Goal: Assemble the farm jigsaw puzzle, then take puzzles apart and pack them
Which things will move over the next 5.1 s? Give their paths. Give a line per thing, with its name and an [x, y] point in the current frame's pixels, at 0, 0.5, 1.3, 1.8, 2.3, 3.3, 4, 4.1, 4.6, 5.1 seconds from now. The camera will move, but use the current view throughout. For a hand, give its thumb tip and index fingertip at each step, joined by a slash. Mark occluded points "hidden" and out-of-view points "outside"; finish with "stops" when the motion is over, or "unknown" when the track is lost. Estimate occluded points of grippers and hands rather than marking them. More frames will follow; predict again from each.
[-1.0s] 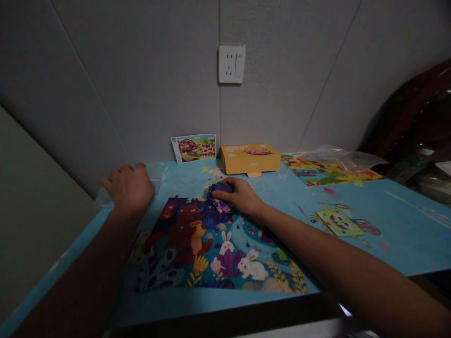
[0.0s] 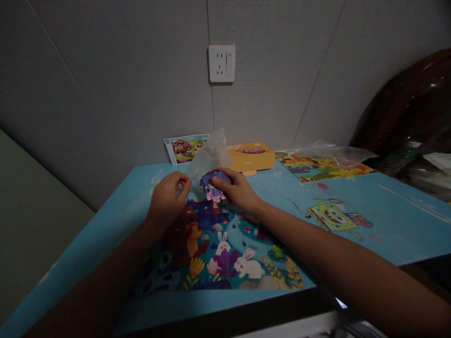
clear plastic bag: [210, 158] [202, 168] [217, 186] [225, 203] [230, 205] [161, 171] [158, 174] stops
small stack of purple puzzle pieces: [215, 186] [215, 179] [218, 177] [215, 203] [212, 198] [153, 182] [151, 185] stops
forest animal jigsaw puzzle: [217, 250] [217, 250] [217, 250] [217, 250] [217, 250] [217, 250] [218, 248] [217, 248] [227, 239] [228, 239]
left hand: [190, 183]/[189, 185] [217, 206]/[218, 211] [185, 173]/[166, 167] [205, 188]/[202, 178] [202, 188]/[203, 178] [163, 178]/[130, 166] [206, 208]/[208, 199] [205, 205]/[207, 200] [203, 193]/[202, 193] [206, 202]/[203, 203]
right hand: [211, 179]/[210, 169] [213, 182]/[212, 168] [218, 176]/[220, 172] [212, 190]/[216, 193] [211, 182]/[212, 187] [208, 220]/[212, 200] [214, 209]/[211, 198] [215, 208]/[210, 199] [219, 203]/[216, 200] [218, 203]/[214, 201]

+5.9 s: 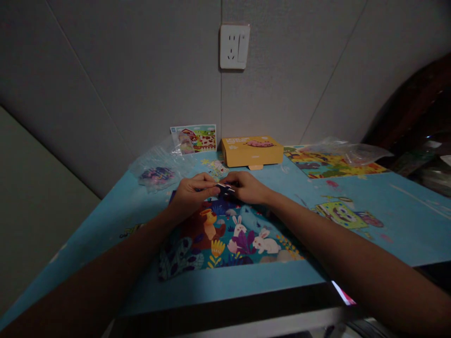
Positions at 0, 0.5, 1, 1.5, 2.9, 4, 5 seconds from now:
thick stack of colorful puzzle pieces: [225, 189] [224, 188] [214, 188] [200, 198] [195, 188] [180, 211] [201, 186]
left hand: [219, 191]/[223, 189] [220, 196]/[219, 197] [210, 182]/[212, 187] [195, 195]/[196, 192] [190, 181]/[195, 183] [183, 190]/[184, 193] [181, 213]/[184, 200]
right hand: [225, 189]/[218, 190] [226, 181]/[223, 186] [217, 188]/[214, 180] [204, 202]/[204, 202] [200, 193]/[203, 195] [186, 212]/[181, 211] [201, 190]/[202, 186]

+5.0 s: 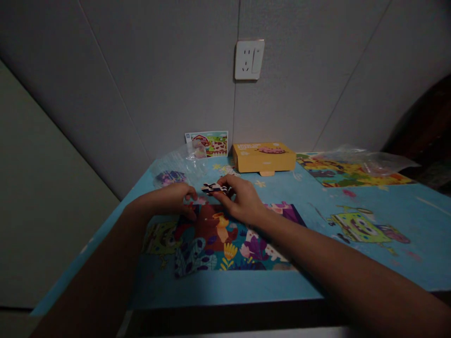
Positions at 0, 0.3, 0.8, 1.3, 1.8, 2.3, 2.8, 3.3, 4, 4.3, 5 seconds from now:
thick stack of colorful puzzle pieces: [216, 190] [185, 231] [186, 227] [212, 185] [213, 200] [216, 194] [228, 198] [225, 208] [230, 183] [251, 188] [249, 203]
left hand: [195, 214]/[197, 203] [191, 214]/[194, 209] [194, 203]/[195, 200] [205, 173]/[199, 189] [207, 214]/[207, 202] [210, 189]/[212, 187] [223, 212]/[223, 205] [222, 202]/[224, 198] [221, 181]/[224, 183] [245, 225]/[241, 204] [237, 214]/[236, 201]
right hand: [216, 193]/[217, 190] [196, 230]/[191, 226] [192, 234]/[190, 230] [210, 190]/[214, 186] [217, 203]/[219, 201] [212, 199]/[218, 197] [229, 211]/[232, 201] [227, 221]/[228, 211] [230, 189]/[232, 180] [251, 193]/[244, 187] [254, 213]/[249, 201]

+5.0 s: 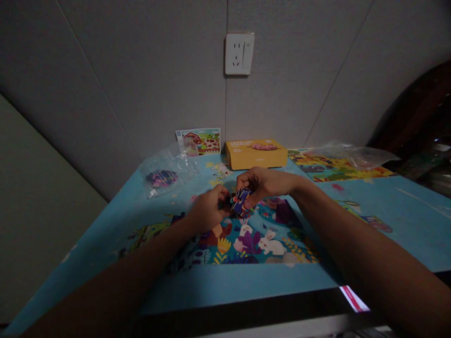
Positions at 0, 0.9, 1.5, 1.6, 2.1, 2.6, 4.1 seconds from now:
forest animal jigsaw puzzle: [236, 235] [227, 230] stops
thick stack of colorful puzzle pieces: [241, 201] [225, 202] [238, 188] [237, 200] [235, 205] [236, 202] [228, 191]
left hand: [230, 212]/[229, 200] [216, 193]/[213, 193] [230, 203]/[228, 196] [229, 208]/[229, 199] [226, 204]/[232, 198] [230, 196]/[229, 188] [225, 196]/[225, 187]
right hand: [246, 211]/[242, 199] [226, 213]/[230, 202] [239, 199]/[234, 186] [241, 211]/[240, 200] [241, 218]/[239, 206] [242, 215]/[244, 203] [251, 200]/[247, 190]

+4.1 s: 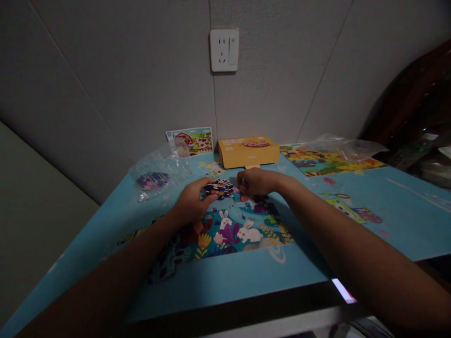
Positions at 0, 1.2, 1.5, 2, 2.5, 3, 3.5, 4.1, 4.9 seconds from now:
forest animal jigsaw puzzle: [218, 230] [218, 230] [218, 230] [218, 230] [218, 230] [219, 231] [213, 217] [213, 224] [211, 221]
thick stack of colorful puzzle pieces: [219, 191] [209, 191] [207, 186] [209, 187] [208, 189] [208, 189] [199, 179] [223, 207] [191, 173]
left hand: [216, 196]/[217, 187] [215, 193]/[215, 178] [210, 189]/[210, 175] [210, 192]/[214, 176] [210, 195]/[215, 181] [209, 195]/[213, 180] [206, 184]/[204, 166] [227, 216]/[233, 196] [203, 179]/[193, 165]
right hand: [244, 198]/[240, 189] [261, 206]/[262, 196] [241, 191]/[238, 181] [222, 195]/[226, 187] [234, 229]/[237, 212] [233, 227]/[234, 210] [227, 205]/[226, 194] [236, 199]/[229, 198] [215, 201]/[214, 188]

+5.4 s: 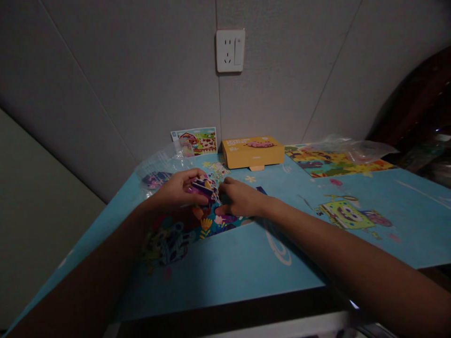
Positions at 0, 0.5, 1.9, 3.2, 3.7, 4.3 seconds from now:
forest animal jigsaw puzzle: [215, 220] [215, 220] [215, 220] [215, 220] [211, 227] [251, 223]
thick stack of colorful puzzle pieces: [204, 189] [212, 204] [189, 200] [194, 188] [185, 176] [197, 198]
left hand: [212, 203]/[210, 185] [215, 219]/[215, 206] [188, 222]/[198, 199] [198, 204]/[197, 186] [196, 188]/[187, 173] [198, 215]/[200, 198]
right hand: [218, 212]/[219, 198] [224, 199]/[219, 193] [206, 213]/[199, 200] [208, 191]/[204, 188] [215, 241]/[216, 219] [214, 220]/[217, 205]

